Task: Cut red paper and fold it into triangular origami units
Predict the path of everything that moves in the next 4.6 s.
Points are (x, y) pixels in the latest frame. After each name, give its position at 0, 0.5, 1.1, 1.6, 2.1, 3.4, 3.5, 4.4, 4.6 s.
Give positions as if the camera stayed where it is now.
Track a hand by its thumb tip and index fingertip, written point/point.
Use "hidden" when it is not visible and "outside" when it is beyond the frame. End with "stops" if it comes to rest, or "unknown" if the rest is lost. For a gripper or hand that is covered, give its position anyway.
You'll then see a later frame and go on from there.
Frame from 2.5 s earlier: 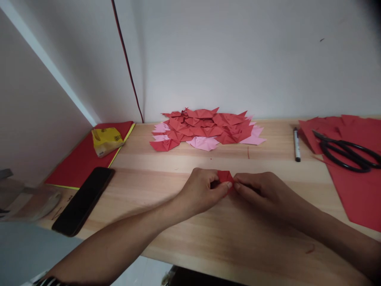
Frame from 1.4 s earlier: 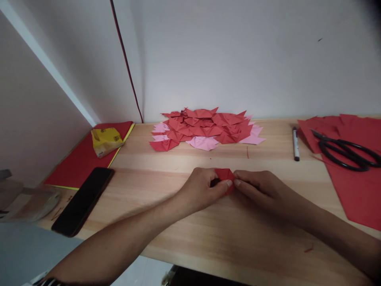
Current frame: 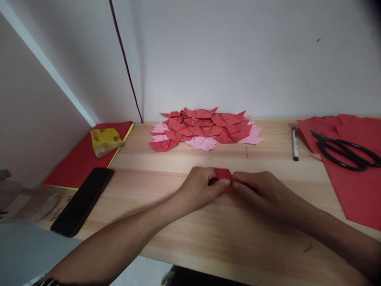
right hand: (234, 185)/(242, 198) (233, 185)/(243, 198) (233, 186)/(247, 198) (234, 186)/(246, 198) (234, 183)/(242, 196) (233, 183)/(238, 195) (232, 183)/(234, 194) (235, 184)/(242, 198) (233, 183)/(244, 196)

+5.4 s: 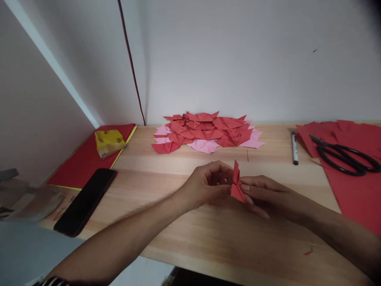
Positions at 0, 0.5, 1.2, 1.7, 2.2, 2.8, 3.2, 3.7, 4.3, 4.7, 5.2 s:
folded red origami piece: (237, 184) (242, 180) (236, 176) (231, 173) (232, 178) (239, 175) (233, 181) (233, 180) (232, 180) stops
left hand: (239, 193)/(234, 179) (245, 192)/(241, 185) (239, 183)/(231, 179) (222, 171)/(229, 163) (225, 172)/(225, 163) (231, 174)/(231, 179) (230, 178)/(232, 182) (228, 175)/(232, 179) (226, 175)/(231, 178) (228, 174)/(231, 179) (227, 177)/(230, 181)
right hand: (239, 187)/(251, 206) (238, 186)/(248, 204) (240, 178)/(241, 188) (244, 171)/(242, 175) (244, 181)/(234, 177) (245, 175)/(249, 181) (236, 180)/(234, 181) (237, 176)/(233, 173) (238, 178)/(233, 177) (239, 177)/(233, 180) (236, 176)/(235, 177)

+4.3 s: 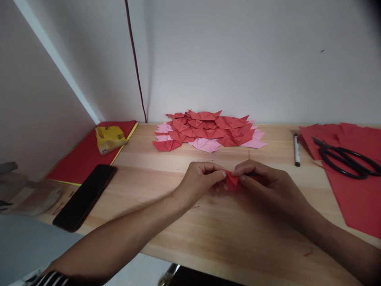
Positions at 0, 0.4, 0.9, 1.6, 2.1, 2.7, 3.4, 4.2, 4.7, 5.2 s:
folded red origami piece: (233, 180) (233, 181) (233, 182) (231, 188) (233, 188) (238, 183) (233, 181) (236, 179) (234, 180) (236, 183)
left hand: (228, 174)/(232, 177) (230, 173)/(233, 179) (229, 176)/(232, 180) (231, 182)/(230, 186) (230, 182)/(232, 186) (227, 176)/(227, 179) (228, 173)/(229, 176) (236, 183)/(233, 177) (229, 181)/(233, 174) (232, 180)/(233, 178)
right hand: (240, 177)/(235, 176) (241, 177)/(234, 179) (238, 175)/(237, 177) (236, 179)/(237, 185) (235, 180)/(238, 187) (248, 164)/(240, 179) (238, 177)/(234, 180) (241, 175)/(242, 178) (237, 178)/(238, 182) (239, 180)/(240, 184)

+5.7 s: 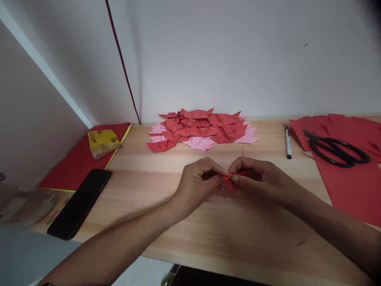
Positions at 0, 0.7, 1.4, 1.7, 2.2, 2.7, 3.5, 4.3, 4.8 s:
left hand: (223, 178)/(228, 176) (221, 179)/(226, 174) (221, 172)/(217, 166) (229, 174)/(226, 170) (226, 175)/(224, 178) stops
right hand: (232, 177)/(233, 181) (231, 176)/(235, 182) (233, 172)/(236, 180) (234, 172)/(238, 179) (237, 164)/(233, 175) (234, 169)/(231, 174) (232, 175)/(234, 181) stops

